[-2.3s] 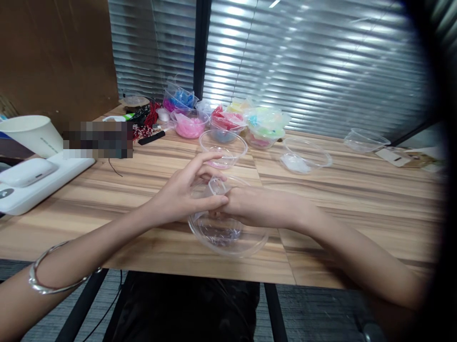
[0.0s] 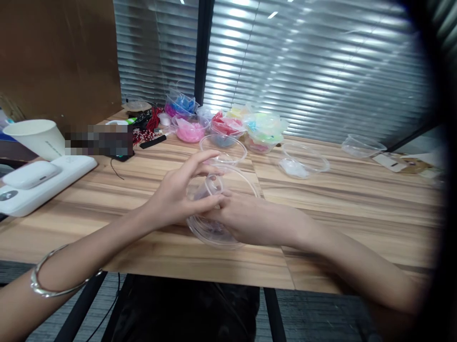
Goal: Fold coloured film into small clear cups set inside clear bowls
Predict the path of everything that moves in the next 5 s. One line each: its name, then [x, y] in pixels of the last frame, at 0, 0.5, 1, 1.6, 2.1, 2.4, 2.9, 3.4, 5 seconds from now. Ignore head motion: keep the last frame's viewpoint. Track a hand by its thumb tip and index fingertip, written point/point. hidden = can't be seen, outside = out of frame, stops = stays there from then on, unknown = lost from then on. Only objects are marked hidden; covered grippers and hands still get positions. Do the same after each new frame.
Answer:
left hand: [222, 202]/[221, 155] [221, 202]/[223, 156] [219, 199]/[221, 157] [219, 193]/[216, 157] [223, 200]/[220, 161] [227, 207]/[224, 162] [226, 205]/[222, 162] [226, 205]/[223, 162] [220, 201]/[222, 159]
right hand: [215, 215]/[201, 221] [239, 203]/[229, 208] unknown

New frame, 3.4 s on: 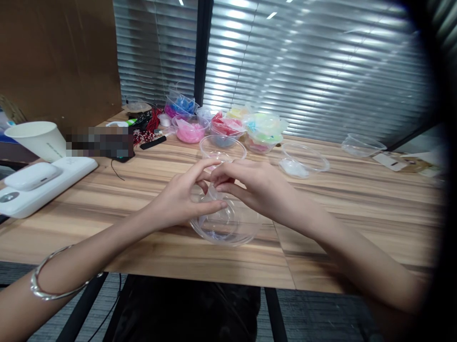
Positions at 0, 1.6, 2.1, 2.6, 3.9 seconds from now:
large clear plastic bowl: [226, 211] hidden hidden [226, 201] [224, 213]

